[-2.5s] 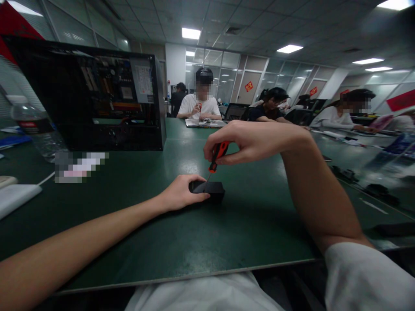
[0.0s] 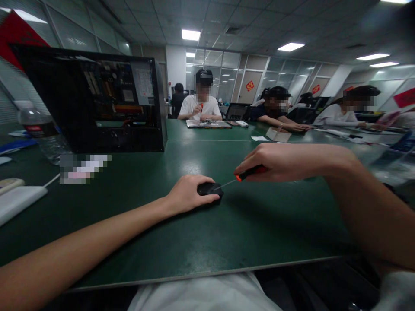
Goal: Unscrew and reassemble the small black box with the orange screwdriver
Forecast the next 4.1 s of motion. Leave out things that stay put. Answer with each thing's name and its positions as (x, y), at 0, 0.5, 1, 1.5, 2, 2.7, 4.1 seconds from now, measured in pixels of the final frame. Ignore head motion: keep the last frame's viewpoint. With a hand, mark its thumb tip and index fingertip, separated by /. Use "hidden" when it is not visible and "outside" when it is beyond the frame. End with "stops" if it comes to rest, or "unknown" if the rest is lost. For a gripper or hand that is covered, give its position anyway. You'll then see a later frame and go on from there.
orange and black screwdriver: hidden (252, 176) (245, 178) (233, 186) (226, 183) (234, 172) (217, 179)
left hand: (219, 198)/(216, 186) (218, 198)/(214, 186) (218, 198)/(215, 185) (215, 198)/(214, 181) (209, 197)/(207, 184) stops

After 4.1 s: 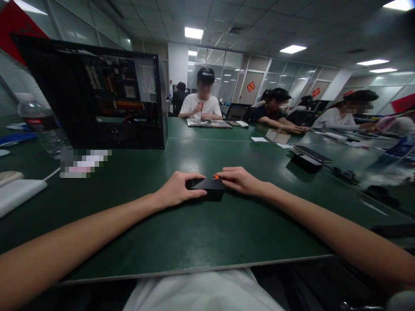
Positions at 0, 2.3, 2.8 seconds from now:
orange and black screwdriver: (217, 177) (225, 179) (225, 179)
small black box: (209, 190) (333, 184) (325, 180)
left hand: (206, 193)/(206, 180) (199, 180)/(200, 171) (203, 185)/(203, 184)
right hand: (221, 182)/(213, 180) (308, 166)/(318, 163) (207, 181)/(209, 184)

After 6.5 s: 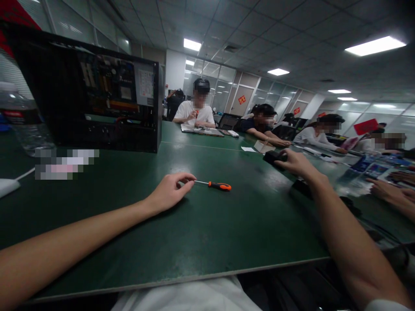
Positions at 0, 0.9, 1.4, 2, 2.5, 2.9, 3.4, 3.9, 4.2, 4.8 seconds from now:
orange and black screwdriver: (217, 186) (213, 184) (224, 162) (220, 163) (221, 163) (220, 164) (213, 166) (213, 166) (208, 168) (206, 170)
left hand: (195, 182)/(196, 181) (200, 198)/(201, 187) (201, 199)/(205, 188) (200, 200)/(206, 188) (200, 200)/(206, 189) (200, 200)/(206, 189) (201, 204)/(202, 190) stops

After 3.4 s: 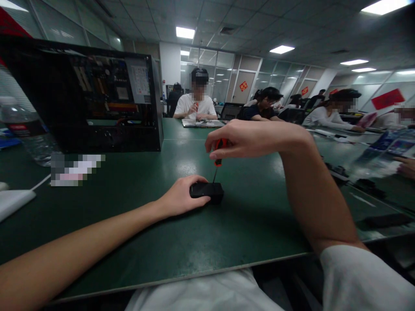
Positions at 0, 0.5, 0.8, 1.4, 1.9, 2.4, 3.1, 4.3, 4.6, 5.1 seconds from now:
orange and black screwdriver: (219, 160) (218, 160) (213, 163) (211, 165) (209, 165) (208, 165) (210, 164) (239, 181) stops
left hand: (210, 199)/(209, 185) (210, 197)/(209, 185) (211, 198)/(208, 185) (210, 198)/(208, 185) (210, 188)/(214, 194) (209, 189)/(213, 195) (210, 191)/(215, 191) (208, 200)/(209, 189) (209, 199)/(209, 189) (212, 202)/(210, 188)
right hand: (216, 158)/(209, 156) (213, 157)/(210, 155) (208, 163)/(207, 160) (212, 169)/(202, 169) (199, 163)/(198, 158) (209, 166)/(200, 160) (210, 162)/(209, 163) (235, 185)/(241, 179) stops

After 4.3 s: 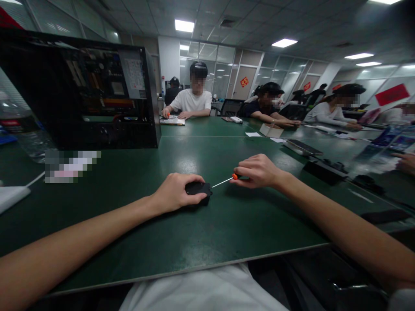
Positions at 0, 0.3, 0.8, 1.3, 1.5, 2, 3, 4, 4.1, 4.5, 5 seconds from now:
orange and black screwdriver: (235, 177) (236, 177) (235, 177) (235, 176) (235, 178) (223, 183) (221, 177) (215, 177) (215, 178) (213, 178) (218, 181)
small black box: (199, 193) (199, 192) (199, 192) (200, 192) (199, 192) (204, 191) (205, 192) (200, 192) (200, 192) (200, 192) (224, 157)
flat black box lid: (198, 188) (198, 188) (199, 188) (199, 188) (199, 188) (203, 187) (203, 186) (185, 171) (186, 174) (191, 177) (190, 174)
left hand: (204, 196)/(204, 186) (204, 196)/(204, 185) (207, 199)/(206, 185) (207, 196)/(206, 186) (207, 196)/(205, 186) (212, 196)/(211, 182) (204, 195)/(203, 183) (186, 164)/(184, 172) (187, 168)/(185, 169) (188, 173)/(188, 174) (190, 168)/(189, 167)
right hand: (231, 182)/(238, 176) (232, 181)/(239, 176) (231, 181)/(237, 176) (231, 180)/(237, 176) (232, 181)/(237, 176) (221, 191)/(221, 184) (223, 180)/(217, 175) (221, 181)/(212, 174) (221, 182)/(212, 176) (215, 181)/(209, 176) (227, 163)/(222, 149)

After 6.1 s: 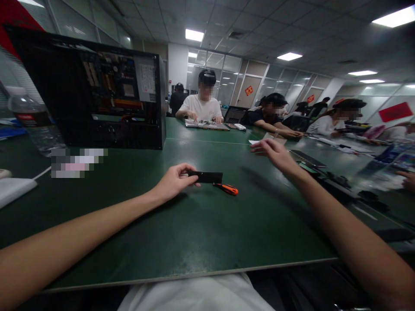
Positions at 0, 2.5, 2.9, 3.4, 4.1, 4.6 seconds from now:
orange and black screwdriver: (224, 187) (224, 187) (224, 187) (225, 186) (220, 175) (226, 154)
small black box: (335, 187) (308, 174) (202, 191) (202, 191) (204, 193) (205, 192)
flat black box lid: hidden (306, 169) (199, 186) (201, 187) (204, 188) (205, 187)
flat black box lid: (206, 177) hidden (300, 167) (300, 167) (300, 167) hidden
left hand: (201, 179)/(197, 175) (202, 180)/(206, 178) (205, 188)/(205, 173) (206, 197)/(208, 183) (211, 194)/(212, 184) (211, 194)/(211, 185)
right hand: (260, 145)/(256, 150) (305, 173)/(306, 168) (212, 200)/(208, 192) (226, 188)/(224, 179) (226, 179)/(220, 177) (222, 157)/(229, 153)

